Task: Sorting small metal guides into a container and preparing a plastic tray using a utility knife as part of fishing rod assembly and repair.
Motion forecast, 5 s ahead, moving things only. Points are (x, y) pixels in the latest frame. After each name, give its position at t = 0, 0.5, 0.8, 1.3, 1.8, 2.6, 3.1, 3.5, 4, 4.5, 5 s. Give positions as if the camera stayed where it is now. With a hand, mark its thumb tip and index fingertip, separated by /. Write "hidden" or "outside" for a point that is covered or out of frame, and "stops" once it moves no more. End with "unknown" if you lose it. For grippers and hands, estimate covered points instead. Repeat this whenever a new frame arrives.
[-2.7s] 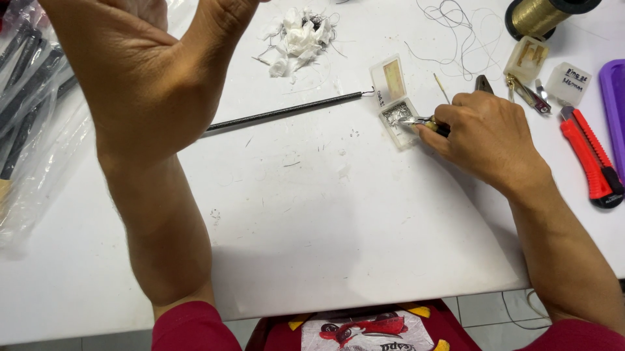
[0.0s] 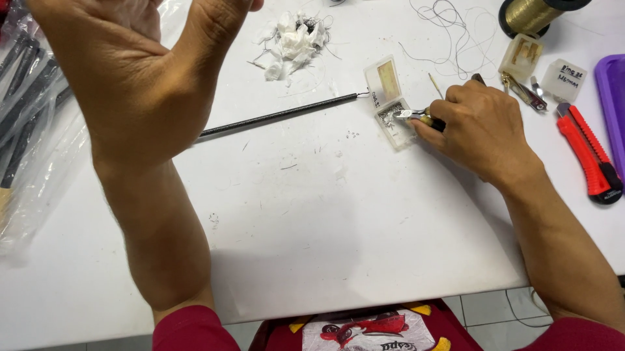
small side cutters with yellow and black handles: (418, 115) (438, 115) (432, 133) (433, 121) (471, 104) (474, 104) (476, 104) (477, 104) (480, 103) (478, 104) (475, 105)
small hinged box of metal guides with yellow label: (394, 118) (394, 118) (394, 118) (394, 118) (394, 118) (417, 122) (420, 123) (419, 123) (421, 127) (423, 126) (400, 117)
left hand: outside/(244, 2) (387, 84)/(384, 84) (398, 126)/(400, 131) (390, 133)/(395, 116) (398, 132)/(395, 129) (388, 123)/(395, 136) (395, 121)/(406, 134) (390, 119)/(407, 125) (408, 118)/(403, 126) (403, 114)/(404, 127) (381, 114)/(374, 111)
right hand: (416, 118)/(447, 125) (426, 123)/(469, 130) (413, 137)/(449, 140) (416, 129)/(452, 132) (460, 113)/(494, 120) (463, 114)/(502, 121) (466, 114)/(504, 120) (466, 114)/(505, 119) (469, 113)/(509, 120) (464, 115)/(506, 122) (463, 115)/(507, 125)

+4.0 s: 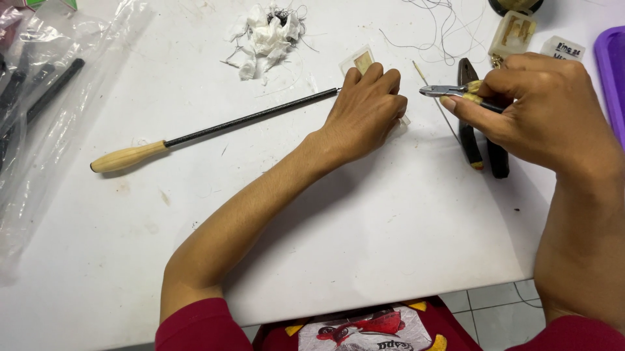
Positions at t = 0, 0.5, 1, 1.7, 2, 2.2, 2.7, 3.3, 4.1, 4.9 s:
small side cutters with yellow and black handles: (463, 92) (461, 93) (458, 95) (444, 100) (446, 97) (452, 95) (456, 92) (465, 78) (463, 70) outside
small hinged box of metal guides with yellow label: (402, 121) (405, 119) (381, 111) (381, 111) (381, 111) (395, 119) (392, 114) (399, 114) (394, 118) (403, 18)
left hand: (390, 111)/(385, 120) (385, 107)/(386, 121) (357, 110)/(349, 108) (321, 127)/(317, 127) (351, 120)/(345, 118) (367, 109)/(371, 119) (387, 117)/(379, 110) (404, 152)/(403, 109) (393, 141)/(404, 135) (394, 42)/(403, 8)
right hand: (452, 103)/(495, 109) (447, 106)/(491, 112) (445, 106)/(492, 115) (433, 110)/(481, 119) (435, 106)/(478, 117) (440, 102)/(479, 113) (441, 99)/(484, 111) (467, 81)/(517, 104) (470, 76)/(472, 75) outside

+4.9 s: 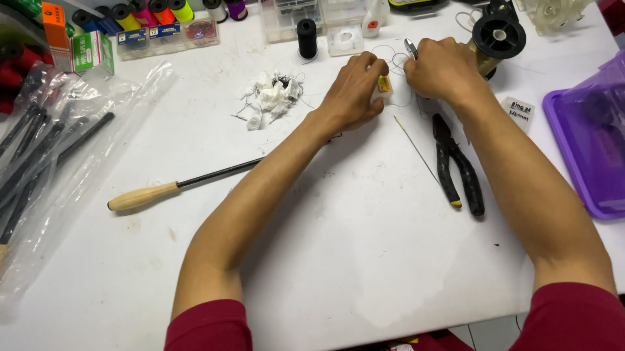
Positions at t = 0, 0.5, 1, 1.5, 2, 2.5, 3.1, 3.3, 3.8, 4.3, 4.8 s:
small side cutters with yellow and black handles: (413, 53) (408, 25) (413, 49) stops
small hinged box of metal guides with yellow label: (383, 85) (391, 68) (387, 71) (382, 75) (376, 79) stops
clear plastic case marked No. 3: (345, 40) (345, 40) (345, 40) (340, 46) (328, 185) (330, 207) (325, 211) (314, 212) (319, 224) (326, 205) (320, 203)
left hand: (378, 101)/(384, 76) (387, 93)/(394, 69) (293, 138)/(291, 129) (272, 157)/(273, 148) (326, 214)/(308, 166) (325, 233)/(318, 194) (324, 228)/(321, 189) (317, 232)/(316, 188) (320, 246)/(326, 205) (319, 226)/(318, 186) (323, 217)/(320, 191)
right hand: (410, 59)/(426, 61) (400, 30)/(424, 14) (322, 43)/(363, 30) (327, 54)/(362, 31) (327, 207)/(321, 162) (331, 225)/(320, 191) (343, 214)/(331, 188) (331, 225)/(330, 192) (331, 228)/(328, 209) (339, 209)/(325, 181) (333, 206)/(332, 187)

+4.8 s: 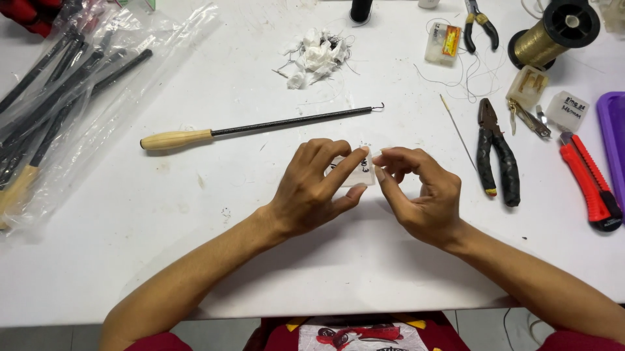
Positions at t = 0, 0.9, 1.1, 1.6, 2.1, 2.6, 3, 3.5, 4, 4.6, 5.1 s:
clear plastic case marked No. 3: (355, 170) (363, 155) (364, 165) (383, 167) (373, 166) (369, 168) (323, 150) (318, 172) (321, 172) (328, 138) (333, 145)
red utility knife: (589, 180) (589, 180) (589, 180) (589, 180) (589, 180) (589, 180) (589, 180) (614, 159) (440, 164) (408, 161) (380, 176)
left hand: (363, 182)/(367, 153) (365, 178)/(347, 135) (366, 186)/(346, 152) (341, 160)/(358, 153) (364, 166)/(370, 157) (367, 167)/(371, 155) (312, 149)/(306, 133) (300, 172)/(307, 153) (301, 173)/(310, 154) (313, 149)/(316, 116) (345, 172)/(320, 128)
right hand: (377, 170)/(381, 150) (365, 186)/(392, 137) (370, 190)/(379, 137) (379, 184)/(394, 139) (372, 180)/(372, 155) (368, 184)/(369, 153) (537, 143)/(547, 133) (588, 175)/(601, 209) (459, 185)/(442, 151) (413, 176)/(411, 142) (390, 194)/(385, 157)

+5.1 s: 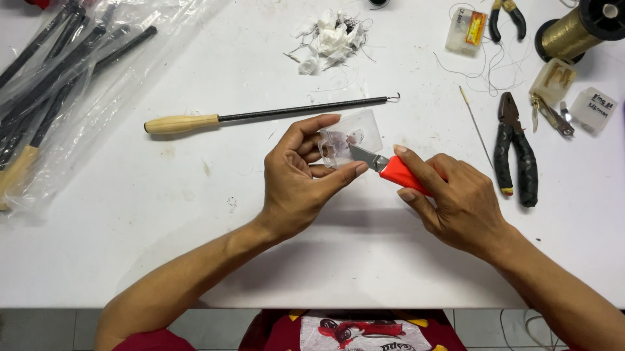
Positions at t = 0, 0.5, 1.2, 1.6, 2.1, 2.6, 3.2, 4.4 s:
clear plastic case marked No. 3: (351, 137) (354, 139) (351, 139) (349, 141) (347, 140) (344, 140) (346, 137) (324, 145)
red utility knife: (402, 174) (407, 179) (405, 180) (401, 179) (400, 178) (397, 178) (401, 180) (522, 147)
left hand: (363, 167)/(337, 119) (364, 171)/(340, 123) (363, 168)/(335, 127) (361, 165)/(333, 130) (360, 161)/(331, 131) (357, 160)/(328, 129) (360, 163)/(328, 129) (304, 130)/(308, 128)
right hand: (406, 190)/(403, 151) (407, 193)/(404, 156) (403, 194)/(401, 157) (399, 193)/(399, 157) (396, 192)/(397, 156) (392, 193)/(394, 157) (396, 194)/(399, 157) (510, 156)/(529, 114)

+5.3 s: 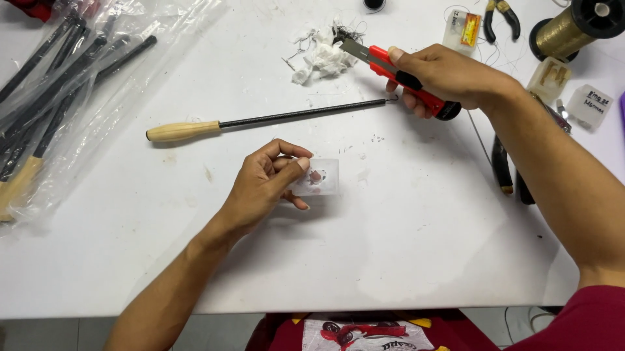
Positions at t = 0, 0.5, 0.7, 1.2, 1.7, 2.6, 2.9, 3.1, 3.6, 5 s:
clear plastic case marked No. 3: (316, 176) (316, 160) (320, 161) (331, 173) (371, 212) (363, 211) (362, 211) (363, 210) (350, 172) (389, 98)
red utility knife: (402, 78) (370, 97) (385, 76) (598, 118) outside outside (620, 152) (622, 123) stops
left hand: (308, 163)/(310, 161) (290, 152)/(307, 139) (288, 149)/(309, 141) (331, 172)/(327, 153) (367, 211)/(372, 193) (362, 233)/(355, 187) (362, 226)/(356, 191) (363, 227)/(355, 194) (347, 191)/(341, 152) (384, 115)/(381, 78)
right hand: (389, 51)/(392, 97) (364, 105)/(381, 105) (379, 82)/(403, 95) (604, 115)/(580, 124) outside/(622, 160) outside (599, 147)/(619, 131) (544, 143)/(558, 124) (413, 135)/(407, 122) outside

